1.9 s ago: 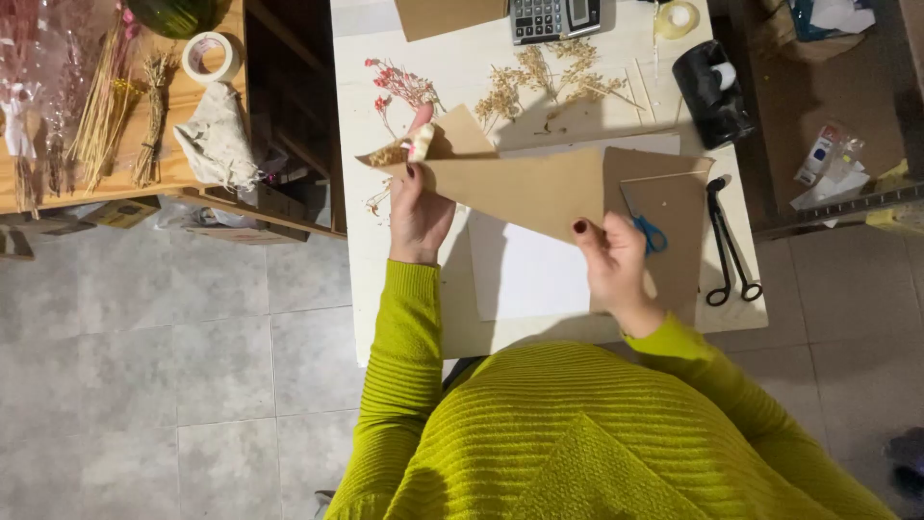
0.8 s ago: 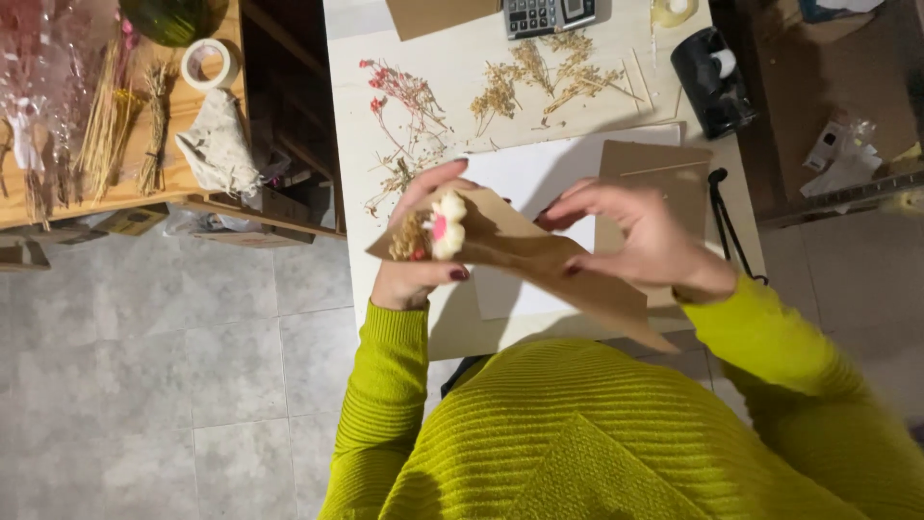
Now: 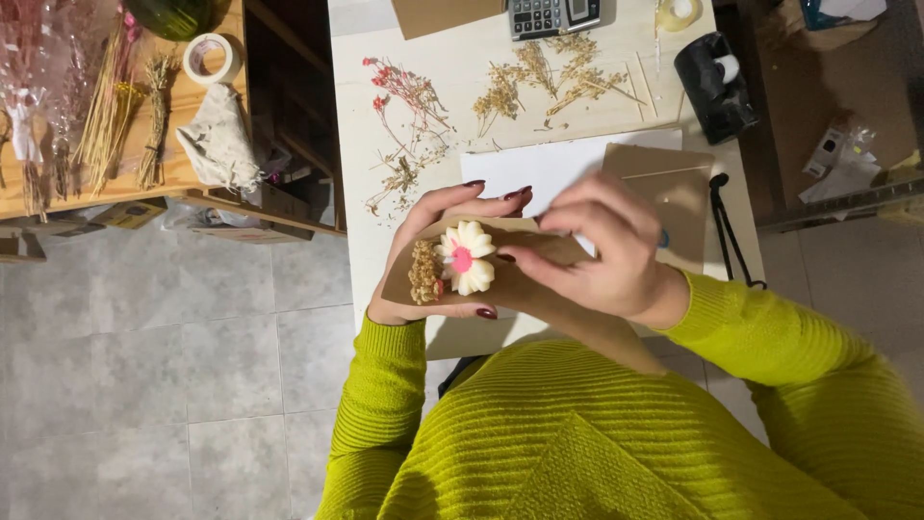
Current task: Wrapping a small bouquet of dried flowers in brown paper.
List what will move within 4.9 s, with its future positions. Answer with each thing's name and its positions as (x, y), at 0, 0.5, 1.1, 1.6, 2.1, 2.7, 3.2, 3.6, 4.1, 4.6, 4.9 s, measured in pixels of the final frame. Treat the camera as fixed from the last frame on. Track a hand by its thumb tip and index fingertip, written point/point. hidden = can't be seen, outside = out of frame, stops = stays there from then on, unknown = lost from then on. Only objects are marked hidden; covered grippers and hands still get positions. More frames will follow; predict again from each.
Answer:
brown wrapping paper sheet: (523, 286) (522, 271) (509, 231) (528, 197) (522, 216) (547, 268) (539, 268) (538, 270) (529, 160) (501, 155) (513, 164)
small dried flower bouquet with white daisy: (459, 261) (454, 242) (404, 184) (412, 190) (425, 202) (429, 222) (425, 220) (430, 223) hidden hidden hidden
left hand: (488, 323)/(478, 188) (492, 291)/(470, 183) (438, 199)/(393, 121) (441, 217)/(403, 128) (456, 240)/(424, 134) (460, 266)/(446, 154) (465, 258)/(436, 142) (466, 262)/(440, 143) (420, 175)/(392, 125) (465, 199)/(435, 136) (490, 184)/(429, 101)
right hand: (512, 254)/(545, 231) (536, 243)/(553, 222) (596, 292)/(584, 225) (634, 209)/(625, 232) (610, 203)/(597, 199) (564, 275)/(535, 258) (552, 280)/(532, 252) (551, 286)/(534, 278) (624, 216)/(618, 196) (599, 204)/(588, 193) (611, 196)/(654, 150)

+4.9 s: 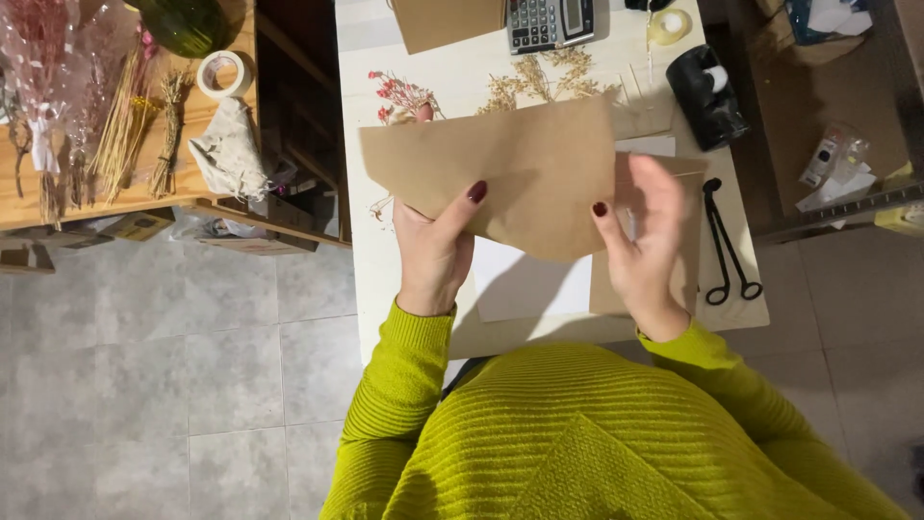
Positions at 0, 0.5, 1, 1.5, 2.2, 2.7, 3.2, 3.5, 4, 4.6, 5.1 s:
brown wrapping paper sheet: (505, 173) (487, 212) (482, 251) (484, 246) (517, 250) (495, 254) (498, 250) (502, 249) (501, 247) (499, 243) (556, 196)
small dried flower bouquet with white daisy: hidden (560, 178) (550, 212) (556, 218) (571, 223) (570, 213) hidden hidden hidden hidden (478, 141)
left hand: (482, 192)/(425, 114) (569, 245)/(519, 152) (534, 257)/(513, 205) (532, 259)/(528, 213) (549, 284)/(553, 270) (524, 264)/(516, 263) (508, 293)/(490, 267) (505, 292)/(483, 274) (527, 287)/(531, 260) (519, 275)/(518, 258) (507, 236)/(492, 216)
right hand: (600, 205)/(641, 160) (540, 234)/(559, 184) (523, 278)/(534, 229) (582, 264)/(610, 216) (578, 225)/(557, 217) (561, 244)/(540, 224) (536, 214)/(537, 209) (533, 217)/(535, 212) (535, 213)/(540, 208) (606, 234)/(599, 227) (575, 282)/(575, 252)

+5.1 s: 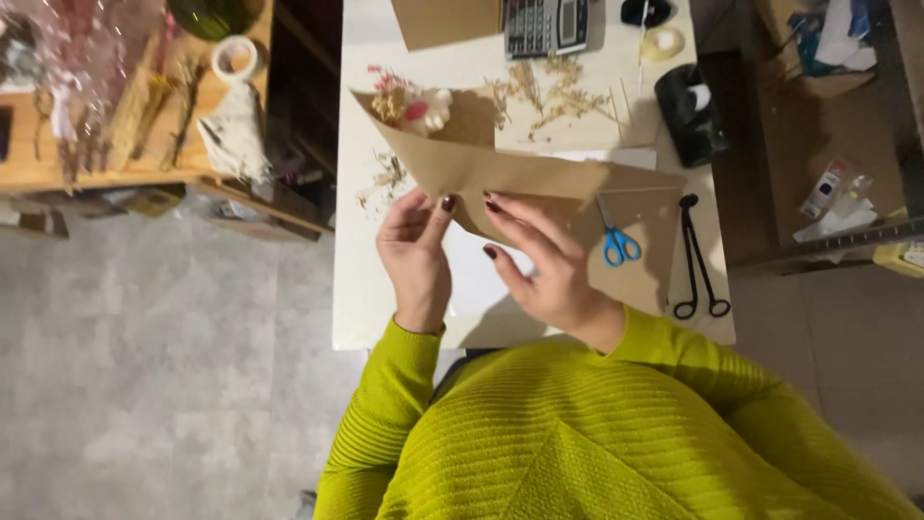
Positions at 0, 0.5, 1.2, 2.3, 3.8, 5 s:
brown wrapping paper sheet: (484, 166) (448, 195) (462, 241) (465, 190) (460, 195) (474, 188)
small dried flower bouquet with white daisy: (419, 111) (391, 140) (504, 161) (529, 142) (533, 151) (546, 139)
left hand: (444, 205)/(432, 185) (438, 216)/(434, 191) (457, 233)/(485, 213) (489, 229)/(491, 220) (525, 208)/(518, 198) (506, 225)/(501, 206)
right hand: (490, 247)/(487, 215) (623, 198)/(614, 164) (506, 204)/(493, 148) (540, 156)/(539, 130) (530, 169)/(544, 142) (546, 157)/(553, 132)

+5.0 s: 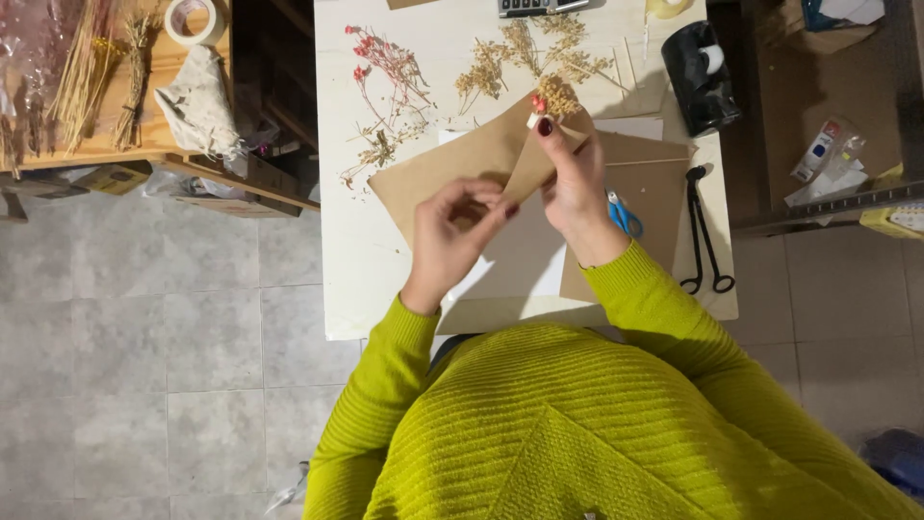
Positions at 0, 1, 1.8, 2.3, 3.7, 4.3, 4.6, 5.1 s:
brown wrapping paper sheet: (469, 166) (493, 165) (502, 178) (508, 194) (452, 207) (458, 199) (505, 235) (508, 231)
small dried flower bouquet with white daisy: (544, 110) (534, 117) (510, 97) (503, 102) (458, 155) (475, 123) (503, 169) (508, 170)
left hand: (505, 206)/(499, 185) (519, 207)/(505, 107) (522, 143)/(504, 113) (443, 144)/(480, 113) (393, 169)/(437, 124) (409, 128)/(463, 99) (481, 183)/(508, 170) (483, 203)/(502, 157)
right hand: (545, 130)/(551, 101) (526, 153)/(523, 59) (512, 197)/(546, 104) (526, 186)/(527, 138) (477, 261)/(468, 221) (490, 221)/(521, 164) (558, 188)/(586, 141) (519, 196)/(520, 183)

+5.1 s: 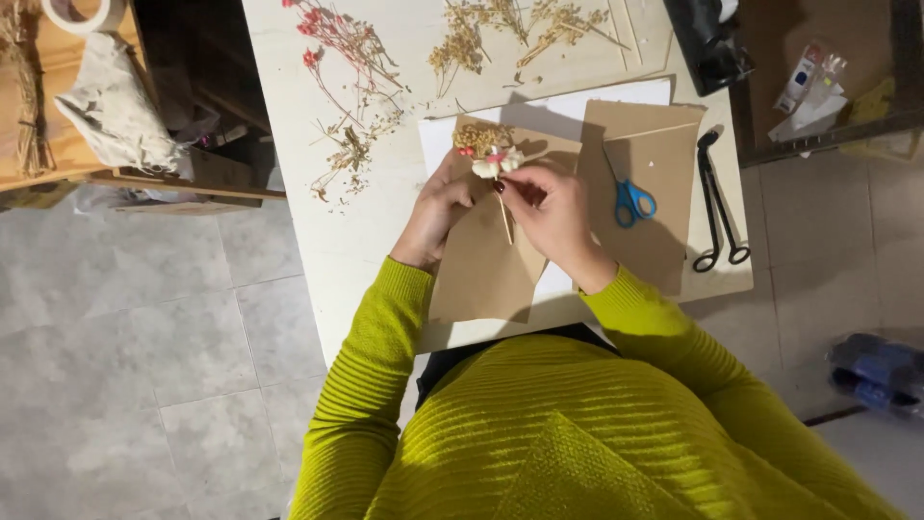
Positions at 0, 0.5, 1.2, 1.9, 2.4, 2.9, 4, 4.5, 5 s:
brown wrapping paper sheet: (498, 231) (498, 235) (498, 235) (498, 235) (498, 235) (498, 235) (485, 208) (488, 203) (501, 210)
small dried flower bouquet with white daisy: (492, 159) (496, 169) (494, 172) (490, 170) (477, 184) (474, 183) (476, 177) (476, 177) (486, 190)
left hand: (467, 198)/(483, 142) (475, 146)/(481, 111) (463, 150)/(459, 136) (459, 152)/(462, 144) (453, 170)/(456, 162) (449, 183)/(449, 172) (438, 204)/(427, 207) (447, 198)/(431, 209) (454, 216)/(446, 216)
right hand: (507, 189)/(507, 175) (500, 189)/(502, 179) (498, 194)/(498, 185) (496, 191)/(496, 183) (492, 197)/(492, 192) (488, 197)/(491, 193) (532, 158)/(538, 131) (542, 156)/(550, 150) (561, 163)/(568, 158)

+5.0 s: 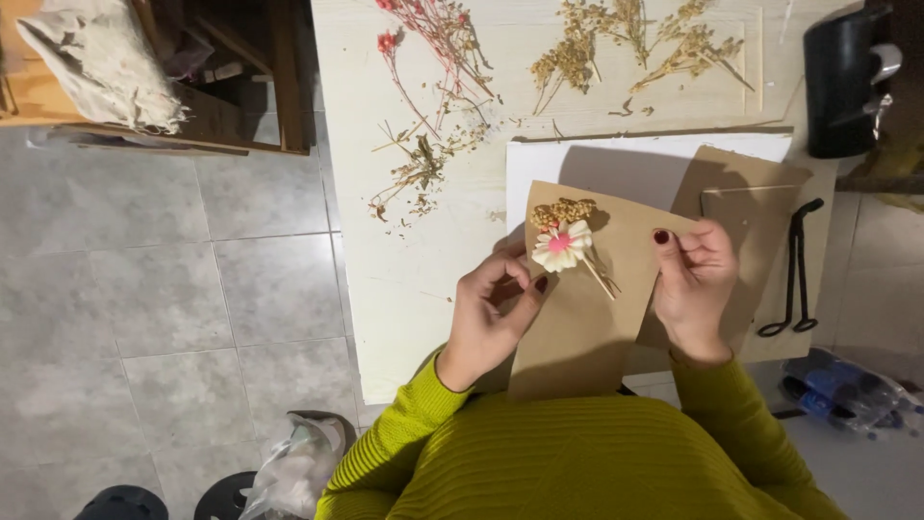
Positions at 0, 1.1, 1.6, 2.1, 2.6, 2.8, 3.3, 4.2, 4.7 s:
brown wrapping paper sheet: (589, 292) (570, 356) (579, 382) (571, 377) (555, 346) (559, 352) (561, 319) (508, 336) (528, 340)
small dried flower bouquet with white daisy: (562, 243) (556, 273) (526, 277) (519, 287) (503, 261) (504, 278) (554, 251) (560, 287) (576, 293)
left hand: (534, 291)/(526, 292) (510, 302)/(557, 267) (497, 328)/(520, 276) (508, 338)/(518, 286) (490, 302)/(494, 256) (492, 321)/(499, 268) (529, 252)/(540, 227) (453, 284)/(459, 254) (441, 329)/(428, 316)
right hand: (661, 236)/(669, 231) (581, 335)/(606, 324) (590, 375)/(618, 363) (591, 350)/(615, 353) (588, 323)/(615, 321) (587, 333)/(614, 320) (588, 323)/(593, 304) (692, 340)/(683, 325) (592, 432)/(596, 425)

